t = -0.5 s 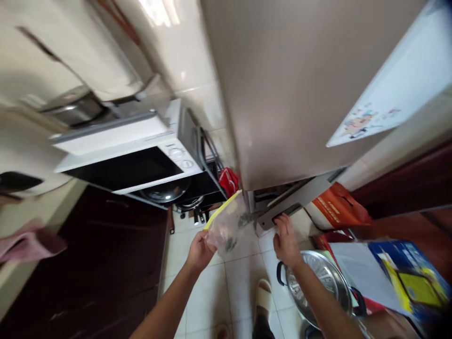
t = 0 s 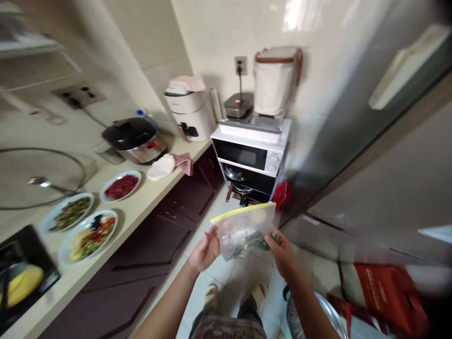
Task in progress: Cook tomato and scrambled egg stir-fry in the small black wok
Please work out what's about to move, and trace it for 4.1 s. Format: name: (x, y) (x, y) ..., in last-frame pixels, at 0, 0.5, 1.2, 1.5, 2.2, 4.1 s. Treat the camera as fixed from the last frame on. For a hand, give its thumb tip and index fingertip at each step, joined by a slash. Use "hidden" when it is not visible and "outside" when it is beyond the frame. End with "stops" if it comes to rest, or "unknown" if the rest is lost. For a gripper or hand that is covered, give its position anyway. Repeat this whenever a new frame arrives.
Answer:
clear zip bag with yellow seal: (245, 231) (163, 290) outside outside outside (26, 199)

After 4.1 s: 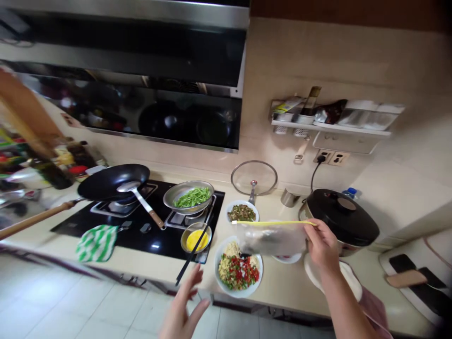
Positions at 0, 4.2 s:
left hand: (204, 300)/(201, 273) outside
right hand: (306, 225)/(304, 223) (113, 183)/(126, 181)

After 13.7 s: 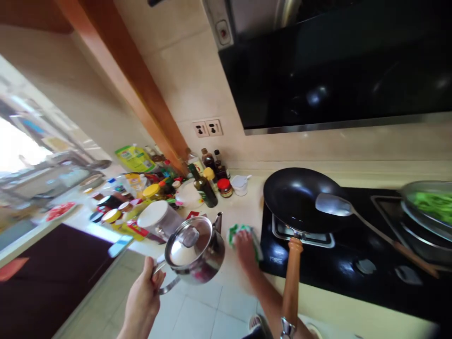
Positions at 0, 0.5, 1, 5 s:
steel oil pot with lid: (196, 250) (200, 236) (203, 226) (217, 228)
green and white striped cloth: (244, 240) (305, 310) hidden (238, 264)
right hand: (238, 243)/(233, 239) (299, 318)/(284, 299) unknown

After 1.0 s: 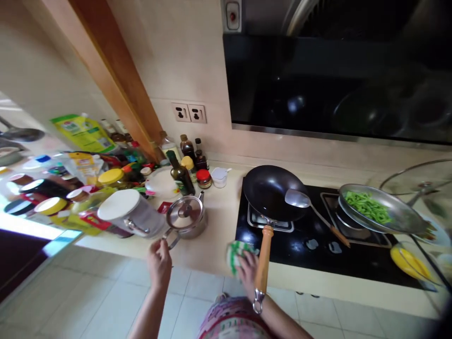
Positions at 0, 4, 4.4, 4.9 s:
metal spatula with wooden handle: (316, 214) hidden (344, 237) (354, 238)
left hand: (172, 240)/(172, 243) (289, 260)/(271, 260) (288, 272)/(274, 270) (293, 271)/(281, 269)

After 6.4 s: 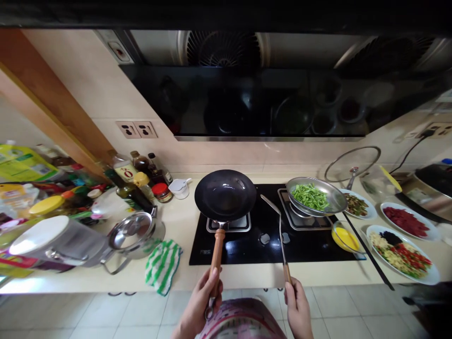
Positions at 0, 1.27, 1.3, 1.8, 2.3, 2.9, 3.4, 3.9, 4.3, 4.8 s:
metal spatula with wooden handle: (280, 233) (291, 226) (291, 225) (282, 221) (284, 222) (288, 227) stops
left hand: (219, 269)/(221, 273) (217, 276)/(216, 277) (218, 276)/(217, 278) (209, 270)/(212, 270) unknown
right hand: (288, 282)/(285, 281) (303, 262)/(303, 263) (303, 261)/(303, 262) (298, 242)/(297, 248) (298, 243)/(299, 246) (261, 240)/(267, 237) stops

